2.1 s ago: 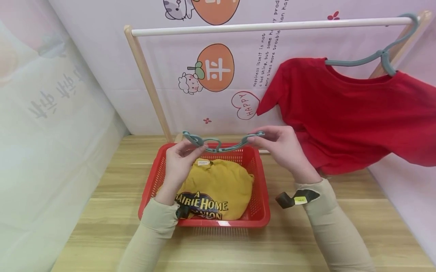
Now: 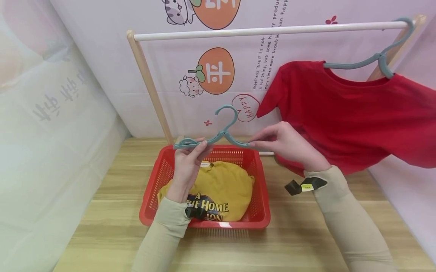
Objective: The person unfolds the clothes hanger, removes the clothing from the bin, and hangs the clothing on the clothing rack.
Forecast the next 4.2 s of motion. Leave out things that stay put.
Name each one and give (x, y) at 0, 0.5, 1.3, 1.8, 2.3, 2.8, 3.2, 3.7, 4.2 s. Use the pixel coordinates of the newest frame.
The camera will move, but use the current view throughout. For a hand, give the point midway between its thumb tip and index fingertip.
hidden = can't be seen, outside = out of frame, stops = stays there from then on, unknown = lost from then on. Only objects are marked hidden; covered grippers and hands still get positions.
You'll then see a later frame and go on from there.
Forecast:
teal folding clothes hanger: (223, 133) (224, 134) (220, 132) (218, 130) (216, 125) (215, 122) (210, 121) stops
left hand: (210, 141) (211, 141) (207, 140) (205, 140) (206, 138) (207, 137) (202, 135) stops
right hand: (254, 144) (256, 143) (269, 132) (277, 129) (283, 124) (282, 124) (283, 124) (300, 115) (277, 123)

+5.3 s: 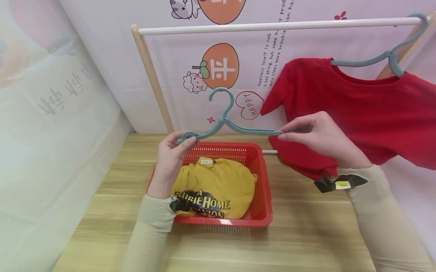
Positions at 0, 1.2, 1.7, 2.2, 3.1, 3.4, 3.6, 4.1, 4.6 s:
teal folding clothes hanger: (223, 120) (233, 119) (238, 115) (238, 120) (250, 99) (251, 100) (249, 102) (255, 110) (260, 116)
left hand: (197, 137) (191, 126) (183, 123) (175, 117) (169, 121) (171, 123) (171, 123) (175, 125) (181, 126)
right hand: (285, 134) (293, 134) (297, 134) (296, 137) (305, 126) (305, 126) (305, 128) (282, 114) (260, 113)

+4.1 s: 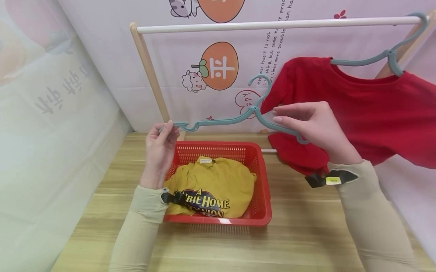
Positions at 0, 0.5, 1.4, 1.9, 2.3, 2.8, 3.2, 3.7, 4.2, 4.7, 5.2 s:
teal folding clothes hanger: (255, 110) (259, 115) (272, 115) (272, 117) (270, 118) (269, 121) (268, 123) (270, 124) (282, 123) (293, 121) (291, 120)
yellow printed T-shirt: (214, 188) (214, 188) (214, 188) (214, 188) (214, 188) (212, 189) (212, 189) (211, 188) (204, 180) stops
left hand: (175, 124) (181, 125) (200, 133) (199, 144) (199, 155) (195, 163) (195, 166) (198, 152) (193, 129) (191, 121) (196, 121)
right hand: (281, 113) (260, 113) (273, 110) (274, 113) (272, 114) (270, 116) (268, 119) (271, 121) (282, 118) (294, 115) (291, 116)

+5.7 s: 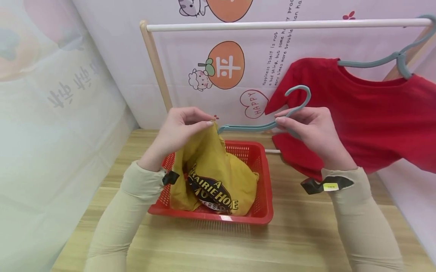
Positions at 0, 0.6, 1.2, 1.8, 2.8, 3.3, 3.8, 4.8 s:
teal folding clothes hanger: (281, 121) (268, 122) (269, 123) (251, 123) (254, 119) (251, 120) (231, 103) (221, 102)
yellow printed T-shirt: (213, 174) (213, 174) (211, 170) (216, 172) (216, 172) (217, 172) (214, 166) (212, 164)
left hand: (217, 121) (224, 121) (216, 115) (240, 123) (240, 126) (245, 128) (227, 115) (218, 116)
right hand: (282, 117) (267, 119) (268, 119) (252, 120) (257, 114) (255, 115) (256, 128) (246, 163)

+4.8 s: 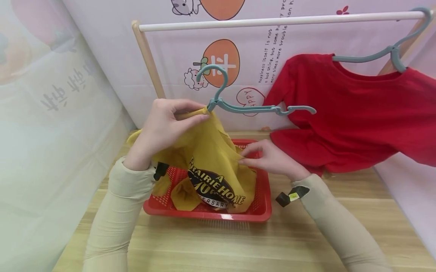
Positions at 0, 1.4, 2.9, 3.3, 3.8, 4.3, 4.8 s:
teal folding clothes hanger: (215, 100) (204, 115) (215, 107) (205, 98) (216, 99) (243, 84) (273, 70)
yellow printed T-shirt: (208, 163) (223, 160) (221, 161) (218, 156) (219, 156) (226, 147) (229, 141)
left hand: (213, 115) (201, 128) (210, 120) (203, 113) (211, 114) (174, 106) (146, 107)
right hand: (243, 162) (295, 131) (258, 112) (268, 107) (259, 113) (286, 106) (311, 100)

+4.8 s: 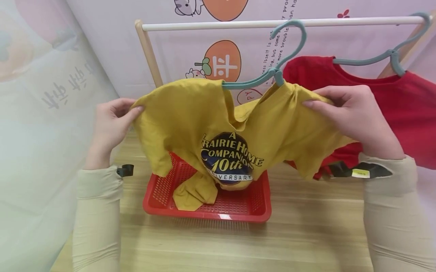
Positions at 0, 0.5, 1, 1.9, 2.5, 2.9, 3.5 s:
teal folding clothes hanger: (275, 71) (273, 73) (258, 86) (223, 72) (193, 62) (223, 75) (237, 78)
yellow printed T-shirt: (230, 141) (227, 144) (225, 150) (217, 145) (215, 142) (223, 150) (228, 149)
left hand: (148, 107) (159, 97) (185, 97) (177, 100) (153, 96) (176, 100) (191, 102)
right hand: (312, 101) (308, 103) (294, 109) (327, 109) (353, 109) (300, 107) (299, 104)

